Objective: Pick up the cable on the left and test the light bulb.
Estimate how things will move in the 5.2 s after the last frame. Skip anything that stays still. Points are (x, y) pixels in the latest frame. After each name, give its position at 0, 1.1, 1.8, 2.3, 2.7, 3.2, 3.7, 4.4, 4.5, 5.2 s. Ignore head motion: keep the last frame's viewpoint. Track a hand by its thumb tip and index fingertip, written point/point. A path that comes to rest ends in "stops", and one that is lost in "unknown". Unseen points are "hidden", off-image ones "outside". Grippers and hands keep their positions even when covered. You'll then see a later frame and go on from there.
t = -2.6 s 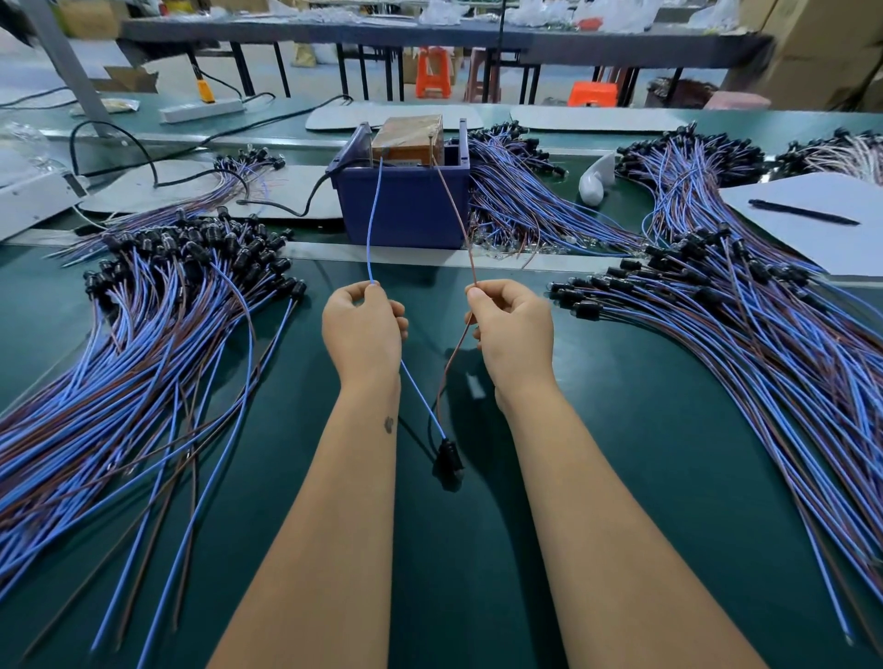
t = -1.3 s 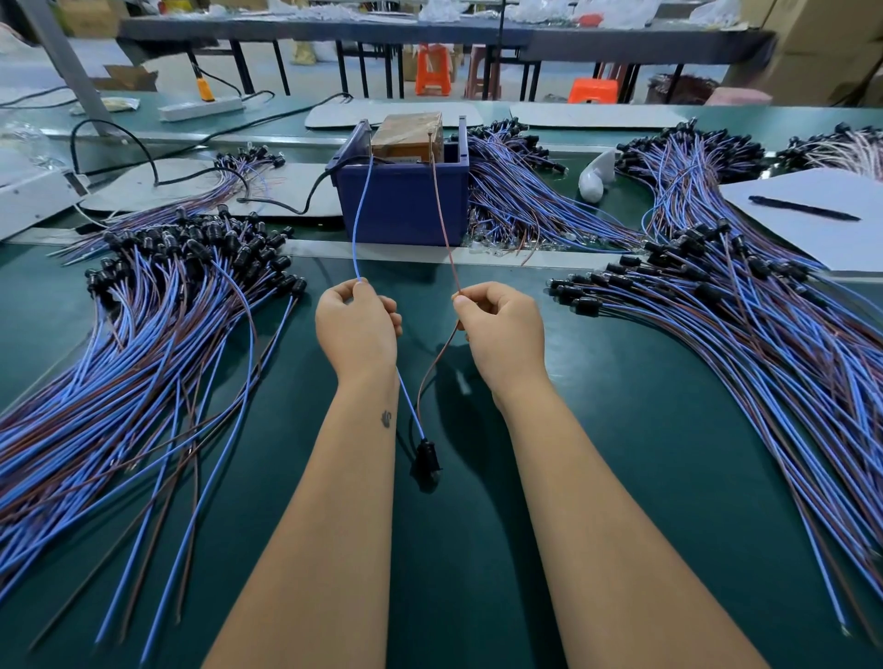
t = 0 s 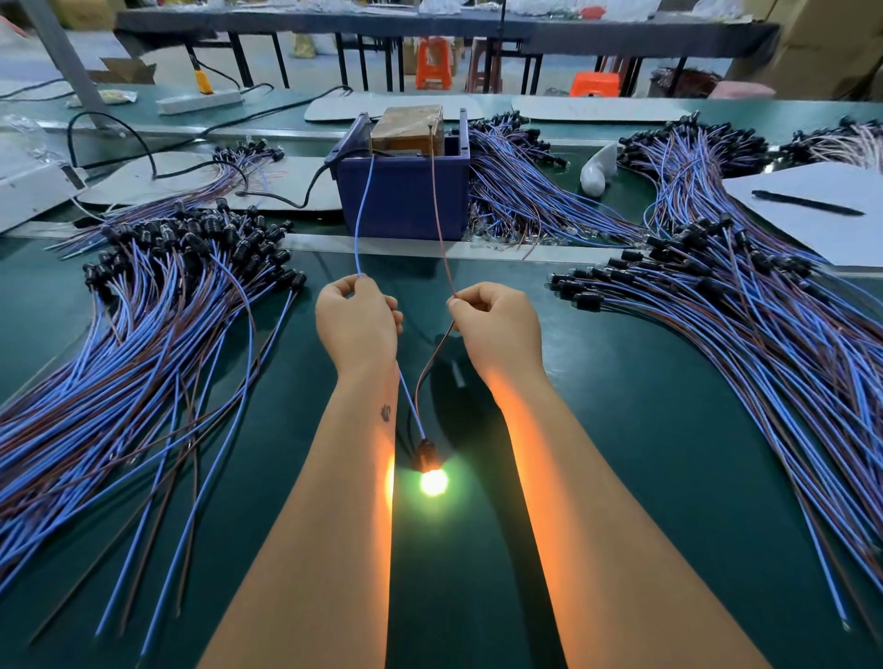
blue and brown cable with bulb: (406, 386) (437, 318) (464, 243) (675, 375) hidden hidden hidden hidden hidden hidden
blue and brown cable with bulb: hidden hidden hidden hidden hidden (268, 363) (278, 355) (484, 289) (495, 294) (448, 319)
left hand: (357, 285)/(367, 280) (426, 269)/(433, 270) (446, 254)/(447, 244) (532, 357)/(560, 338) (507, 328)/(533, 319) (333, 315)/(307, 282) (338, 309)/(346, 283) (493, 297)/(499, 348) (498, 312)/(500, 364) (440, 284)/(445, 277)
right hand: (457, 299)/(447, 306) (425, 321)/(434, 320) (511, 256)/(499, 254) (635, 300)/(627, 277) (671, 300)/(667, 282) (414, 320)/(413, 317) (436, 309)/(419, 312) (483, 280)/(474, 272) (495, 272)/(488, 271) (435, 316)/(436, 307)

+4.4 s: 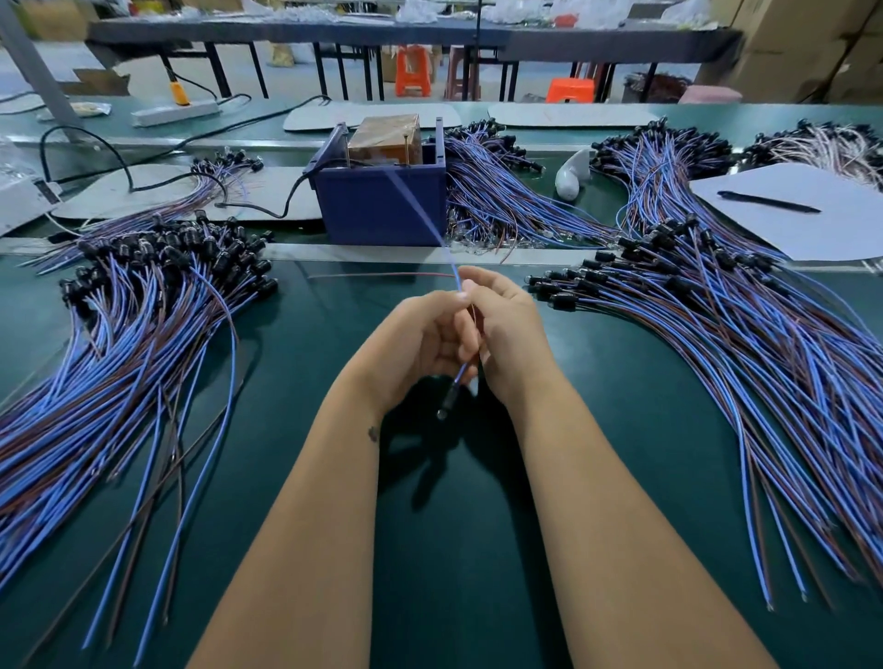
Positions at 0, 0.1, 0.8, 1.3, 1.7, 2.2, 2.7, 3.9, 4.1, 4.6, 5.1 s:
blue and brown cable with bulb: (462, 292) (473, 297) (430, 322) (437, 320) (425, 321) (398, 391) (384, 387) (372, 373) stops
left hand: (471, 299)/(477, 349) (476, 314)/(479, 365) (420, 289)/(426, 282) (442, 297)/(437, 266) (421, 286)/(429, 264) (381, 283)/(405, 276) (358, 291)/(376, 271) (299, 301)/(313, 271) (320, 301)/(334, 273) (332, 296)/(348, 271) (336, 294)/(357, 271)
right hand: (462, 283)/(453, 276) (473, 276)/(467, 275) (416, 320)/(417, 312) (442, 288)/(431, 288) (458, 281)/(453, 282) (453, 282)/(439, 285) (473, 272)/(460, 257) (508, 286)/(498, 266) (501, 278)/(493, 258) (488, 268)/(480, 250) (484, 265)/(478, 249)

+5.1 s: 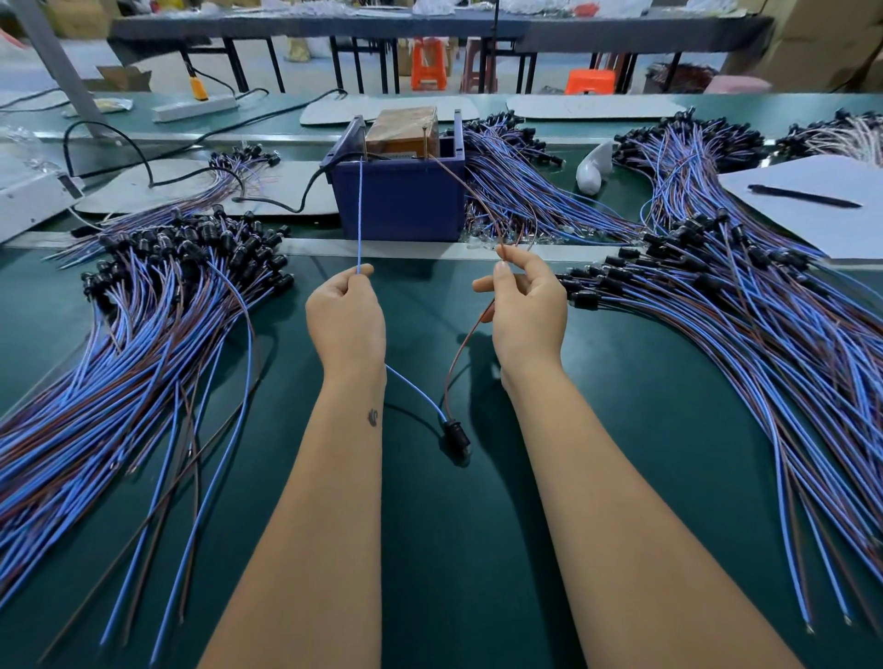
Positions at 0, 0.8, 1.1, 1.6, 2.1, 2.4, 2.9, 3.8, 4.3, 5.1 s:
blue and brown cable with bulb: (393, 370) (395, 369) (396, 369) (395, 371) (396, 373) (396, 374) (396, 374) (438, 300) (422, 293) (524, 336)
left hand: (352, 290)/(373, 267) (363, 289)/(384, 267) (371, 288)/(394, 266) (372, 288)/(395, 268) (372, 289)/(395, 269) (374, 289)/(398, 270) (374, 288)/(397, 269) (434, 275)/(452, 267) (400, 257)/(404, 263) (504, 353)/(533, 333)
right hand: (504, 261)/(498, 245) (501, 264)/(494, 246) (500, 265)/(492, 248) (495, 268)/(488, 250) (482, 275)/(470, 258) (477, 281)/(464, 261) (476, 274)/(463, 253) (448, 278)/(443, 272) (419, 304)/(427, 327) (547, 270)/(554, 251)

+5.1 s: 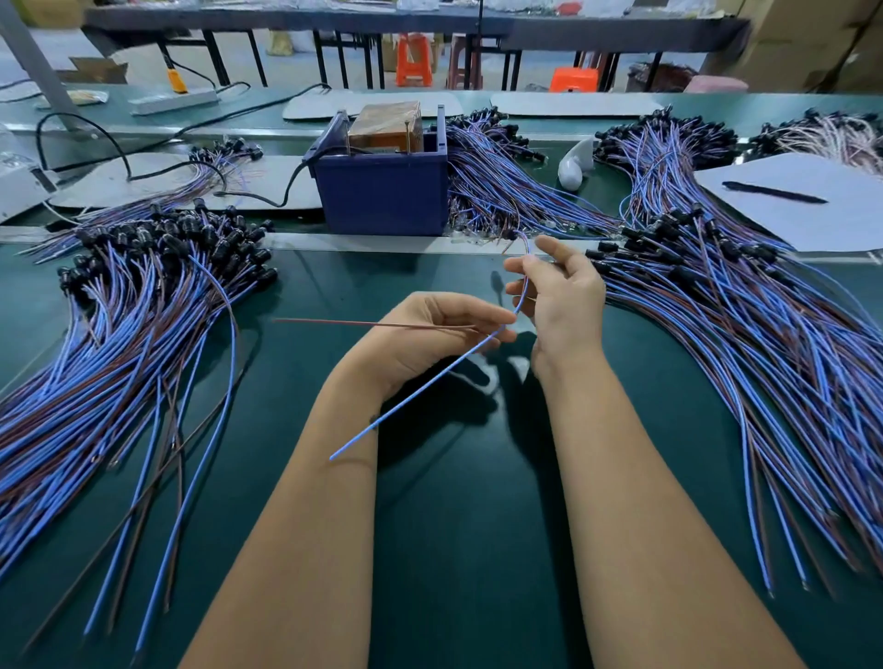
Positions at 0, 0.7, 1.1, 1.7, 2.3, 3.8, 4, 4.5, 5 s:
blue and brown cable with bulb: (505, 326) (701, 367) hidden hidden hidden hidden hidden hidden hidden
blue and brown cable with bulb: hidden hidden hidden (232, 387) (271, 355) (445, 305) (445, 308) (430, 315) (402, 355)
left hand: (486, 343)/(513, 322) (424, 318)/(463, 289) (350, 293)/(381, 285) (315, 313)/(315, 295) (346, 332)/(393, 302) (448, 312)/(450, 255) (433, 294)/(455, 265) (424, 282)/(432, 296) (384, 274)/(408, 267)
right hand: (527, 261)/(534, 243) (686, 273)/(656, 255) (467, 285)/(457, 277) (414, 305)/(396, 308) (418, 311)/(408, 277) (438, 285)/(433, 284) (440, 283)/(429, 282) (432, 290)/(426, 289) (483, 300)/(464, 279)

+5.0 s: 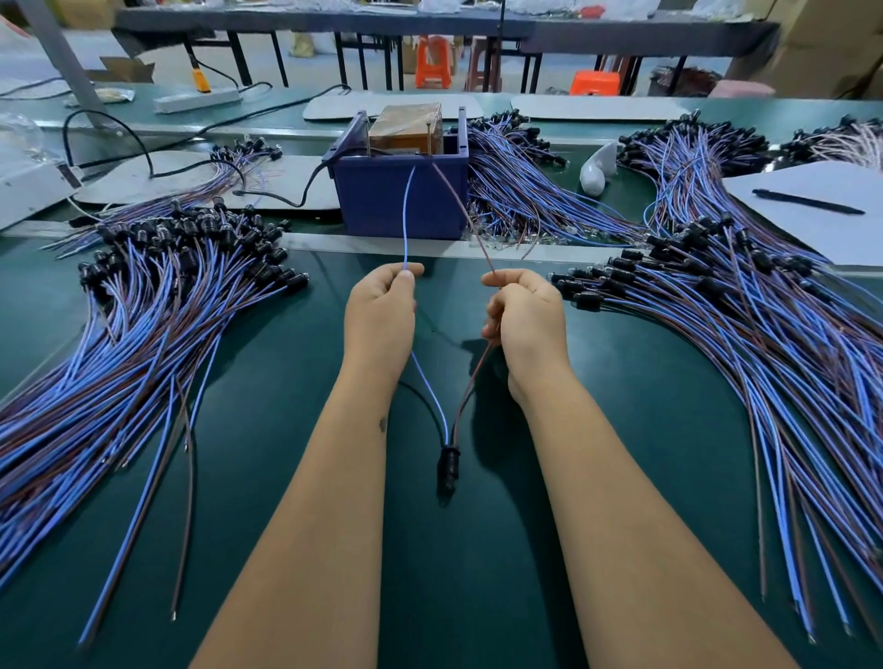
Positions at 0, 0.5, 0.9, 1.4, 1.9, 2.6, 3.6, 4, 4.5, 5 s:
blue and brown cable with bulb: (417, 361) (392, 366) (394, 372) (392, 372) (390, 369) (392, 368) (436, 322) (487, 290) (690, 358) hidden
left hand: (401, 278)/(426, 271) (354, 272)/(385, 267) (352, 277)/(383, 269) (354, 279)/(384, 270) (360, 277)/(385, 260) (374, 269)/(397, 251) (418, 265)/(426, 259) (415, 263)/(428, 253) (374, 268)/(398, 255) (388, 277)/(414, 267)
right hand: (502, 307)/(484, 285) (520, 277)/(508, 264) (502, 268)/(490, 257) (493, 270)/(481, 259) (494, 268)/(483, 257) (485, 269)/(475, 257) (425, 312)/(431, 302) (496, 268)/(494, 275) (644, 303)/(649, 299) (671, 328)/(654, 310)

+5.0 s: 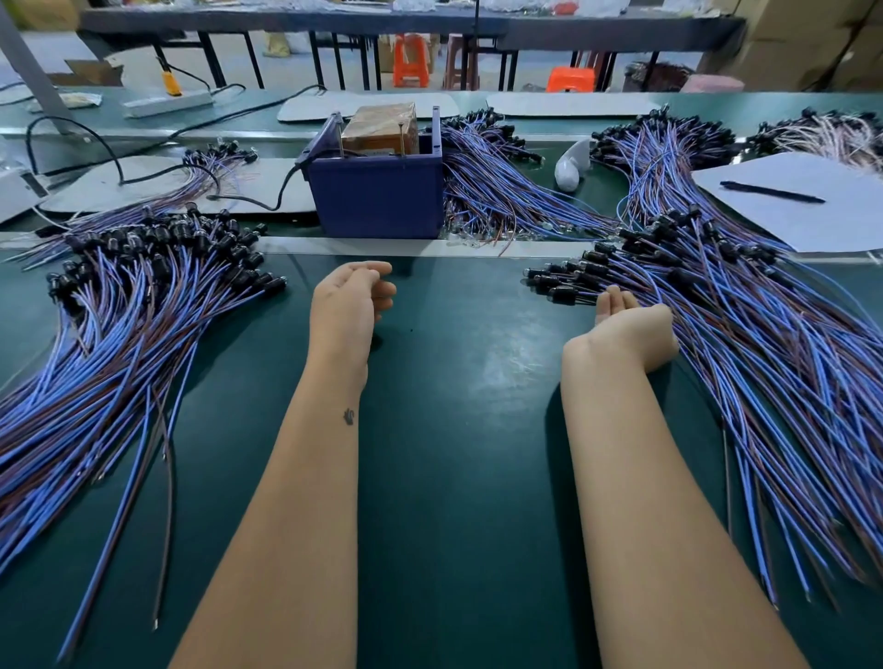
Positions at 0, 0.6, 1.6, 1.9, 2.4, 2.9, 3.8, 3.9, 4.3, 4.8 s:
blue and brown cable with bulb: hidden hidden (237, 331) (253, 326) (290, 314) (468, 253) (421, 316) (419, 322) (406, 323) (392, 351)
left hand: (365, 278)/(390, 268) (298, 283)/(320, 273) (316, 277)/(313, 261) (332, 271)/(338, 268) (388, 248)/(391, 231) (479, 371)/(504, 349) (416, 270)/(425, 258) (420, 268)/(432, 262) (377, 271)/(402, 270) (367, 266)/(395, 265)
right hand: (643, 319)/(626, 301) (394, 319)/(386, 329) (401, 316)/(388, 322) (409, 306)/(395, 314) (417, 280)/(393, 300) (489, 263)/(466, 263) (419, 292)/(408, 302) (419, 293)/(405, 296) (449, 277)/(442, 284) (447, 275)/(432, 279)

